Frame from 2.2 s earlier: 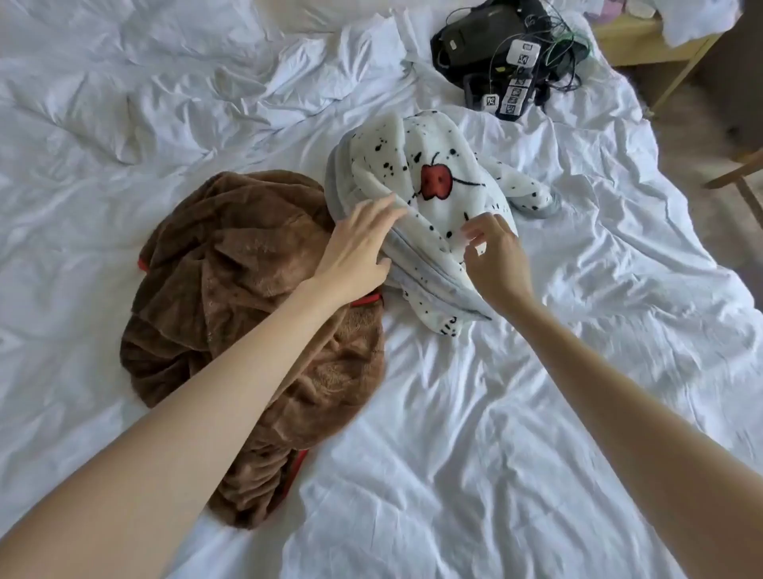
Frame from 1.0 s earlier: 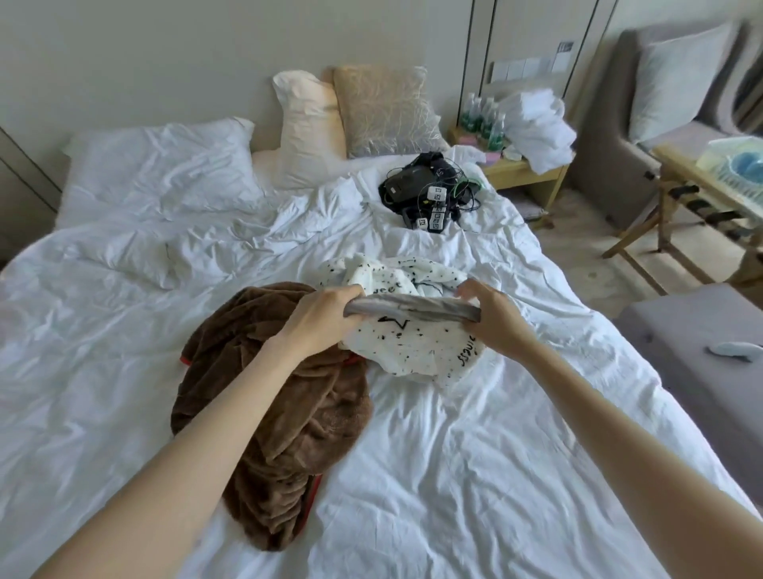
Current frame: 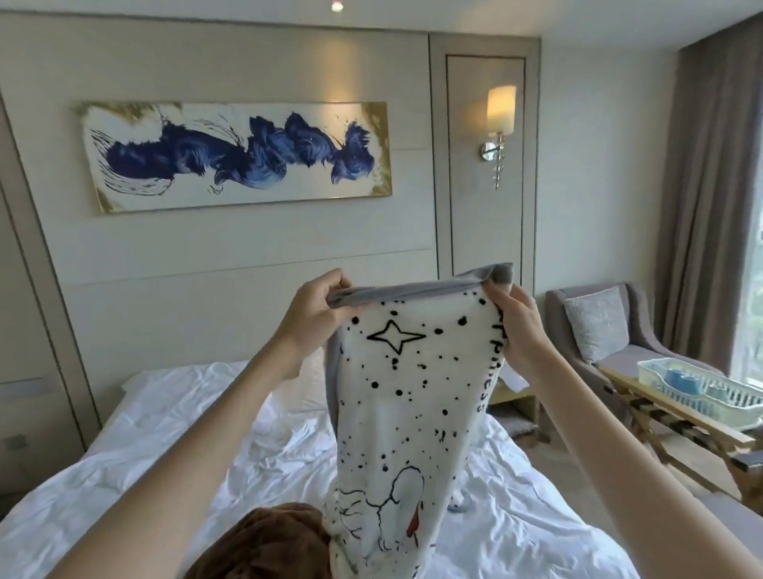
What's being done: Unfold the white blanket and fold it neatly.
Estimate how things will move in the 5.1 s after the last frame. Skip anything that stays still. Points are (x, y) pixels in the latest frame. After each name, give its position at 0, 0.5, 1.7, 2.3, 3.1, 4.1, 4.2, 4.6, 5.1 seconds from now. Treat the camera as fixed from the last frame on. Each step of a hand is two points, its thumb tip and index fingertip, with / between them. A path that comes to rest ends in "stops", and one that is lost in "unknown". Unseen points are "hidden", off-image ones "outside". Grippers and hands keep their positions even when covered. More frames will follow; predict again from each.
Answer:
white dog-print blanket with grey trim: (405, 412) (432, 457) (469, 529) (518, 535) (510, 490) (395, 441) (397, 533) outside (407, 576)
left hand: (365, 305)/(351, 305) (374, 404)/(366, 397) (478, 378)/(487, 370) (513, 473)/(504, 476) (436, 378)/(436, 384) (284, 242)/(245, 278) (311, 346)/(277, 373) outside (344, 455)/(344, 458)
right hand: (485, 280)/(477, 286) (508, 291)/(502, 298) (482, 411)/(505, 401) (570, 414)/(592, 421) (643, 392)/(652, 387) (555, 258)/(584, 261) (528, 354)/(539, 354) outside (458, 464)/(452, 463)

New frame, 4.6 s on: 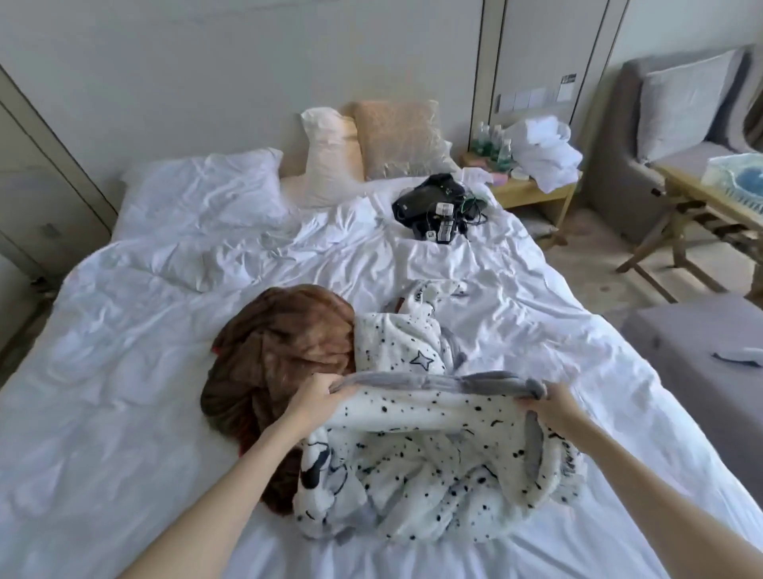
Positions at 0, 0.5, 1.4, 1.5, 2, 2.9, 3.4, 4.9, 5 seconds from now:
white dog-print blanket with grey trim: (423, 442) (409, 342) outside (245, 198) outside outside outside (111, 507) (115, 501)
left hand: (355, 384)/(332, 398) (346, 237)/(346, 240) outside outside outside outside outside outside outside
right hand: (520, 402)/(518, 395) (476, 249)/(468, 249) outside (519, 33)/outside outside outside outside/(241, 550) (310, 436)/(333, 436) (300, 418)/(321, 428)

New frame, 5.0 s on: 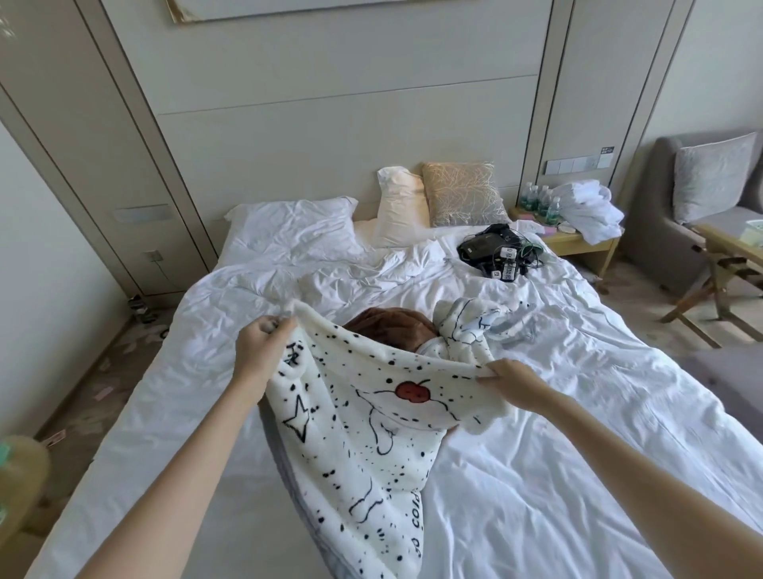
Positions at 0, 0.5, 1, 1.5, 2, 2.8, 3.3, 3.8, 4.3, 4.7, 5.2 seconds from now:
white dog-print blanket with grey trim: (376, 412) (415, 428) (393, 416) (377, 389) (416, 358) (440, 408) (441, 426) (447, 419) (445, 410) (446, 407) (437, 441)
left hand: (295, 320)/(279, 338) (412, 342)/(409, 348) (338, 307)/(323, 323) (281, 290)/(271, 307) (325, 268)/(318, 259) (402, 295)/(389, 300) (390, 339)/(386, 325) (476, 340)/(460, 348) (419, 310)/(412, 307) (392, 310)/(383, 311) (406, 354)/(396, 341)
right hand: (477, 376)/(487, 388) (419, 334)/(445, 346) (473, 355)/(469, 353) (514, 334)/(504, 335) (476, 245)/(483, 231) (483, 356)/(497, 352) (518, 363)/(519, 354) (480, 341)/(496, 341) (554, 412)/(577, 398) (576, 378)/(589, 384) (527, 361)/(549, 370)

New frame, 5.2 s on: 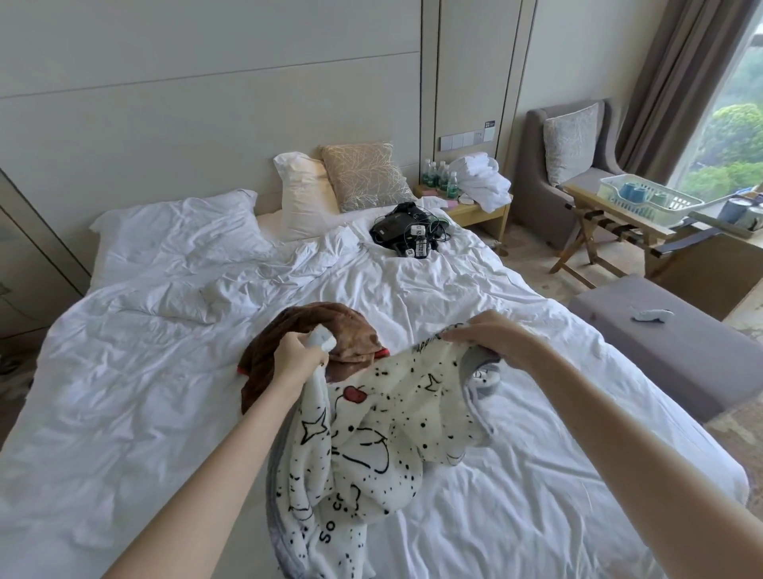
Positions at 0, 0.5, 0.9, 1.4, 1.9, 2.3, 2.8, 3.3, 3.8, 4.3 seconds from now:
white dog-print blanket with grey trim: (370, 442) (357, 450) (352, 454) (361, 446) (382, 416) (386, 355) (387, 127) (417, 245) (438, 401) (427, 434)
left hand: (325, 357)/(312, 344) (345, 331)/(329, 342) (344, 346)/(348, 346) (327, 321)/(339, 313) (278, 242)/(277, 249) (335, 221)/(251, 237) outside (248, 136)/(218, 103) (302, 370)/(297, 366) (322, 482)/(321, 471)
right hand: (444, 340)/(464, 346) (377, 335)/(362, 332) (346, 337)/(361, 330) (352, 351)/(320, 319) (372, 367)/(376, 340) (382, 226)/(382, 225) outside (382, 112)/(422, 115) (402, 353)/(394, 340) (442, 434)/(453, 433)

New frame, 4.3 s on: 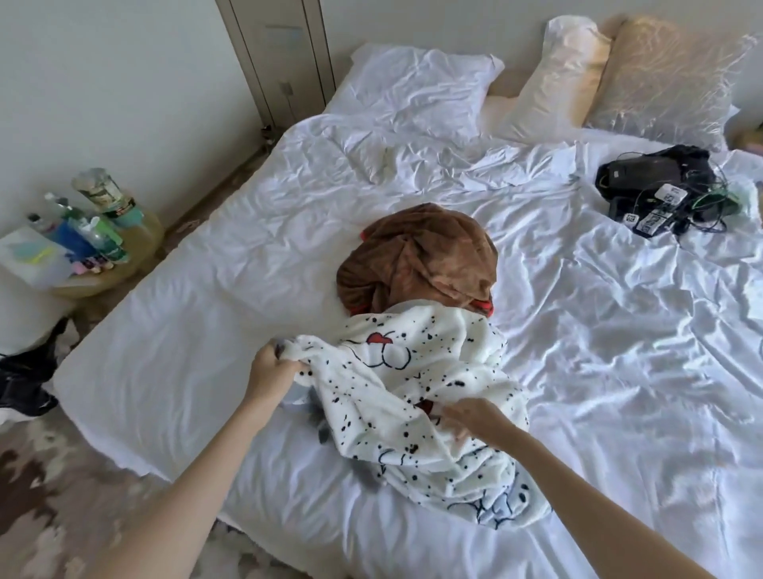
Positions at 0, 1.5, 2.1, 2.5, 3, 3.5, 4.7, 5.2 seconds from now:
white dog-print blanket with grey trim: (417, 406) (434, 402) (442, 400) (449, 393) (455, 394) (450, 392) (281, 466) hidden
left hand: (296, 359)/(298, 350) (272, 353)/(264, 339) (284, 344)/(272, 333) (289, 331)/(274, 323) (308, 317)/(295, 311) (309, 310)/(299, 303) outside unknown
right hand: (438, 420)/(450, 429) (589, 396)/(583, 401) (614, 401)/(602, 394) (665, 385)/(655, 377) (671, 386)/(678, 383) (692, 420)/(684, 408) unknown

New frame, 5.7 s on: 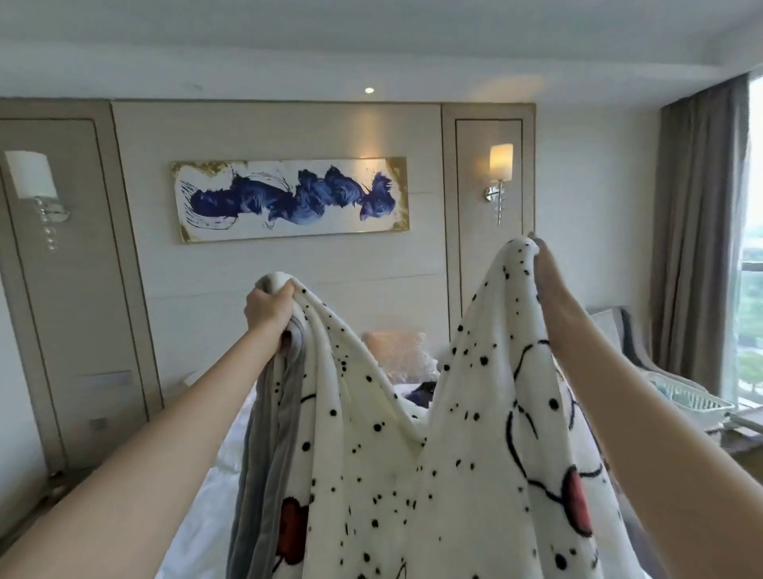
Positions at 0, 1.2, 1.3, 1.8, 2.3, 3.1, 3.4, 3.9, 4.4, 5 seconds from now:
white dog-print blanket with grey trim: (429, 466) outside outside outside outside outside outside outside outside outside
left hand: (289, 280)/(276, 282) (444, 557)/(434, 555) (439, 558)/(432, 557) (440, 545)/(441, 554) (398, 555)/(403, 549) outside outside outside (309, 575)/(317, 563) (300, 405)/(301, 401)
right hand: (530, 237)/(514, 251) (465, 549)/(453, 547) (469, 558)/(451, 551) (440, 558)/(444, 551) outside/(417, 569) outside outside outside (492, 538)/(483, 544) (560, 395)/(544, 393)

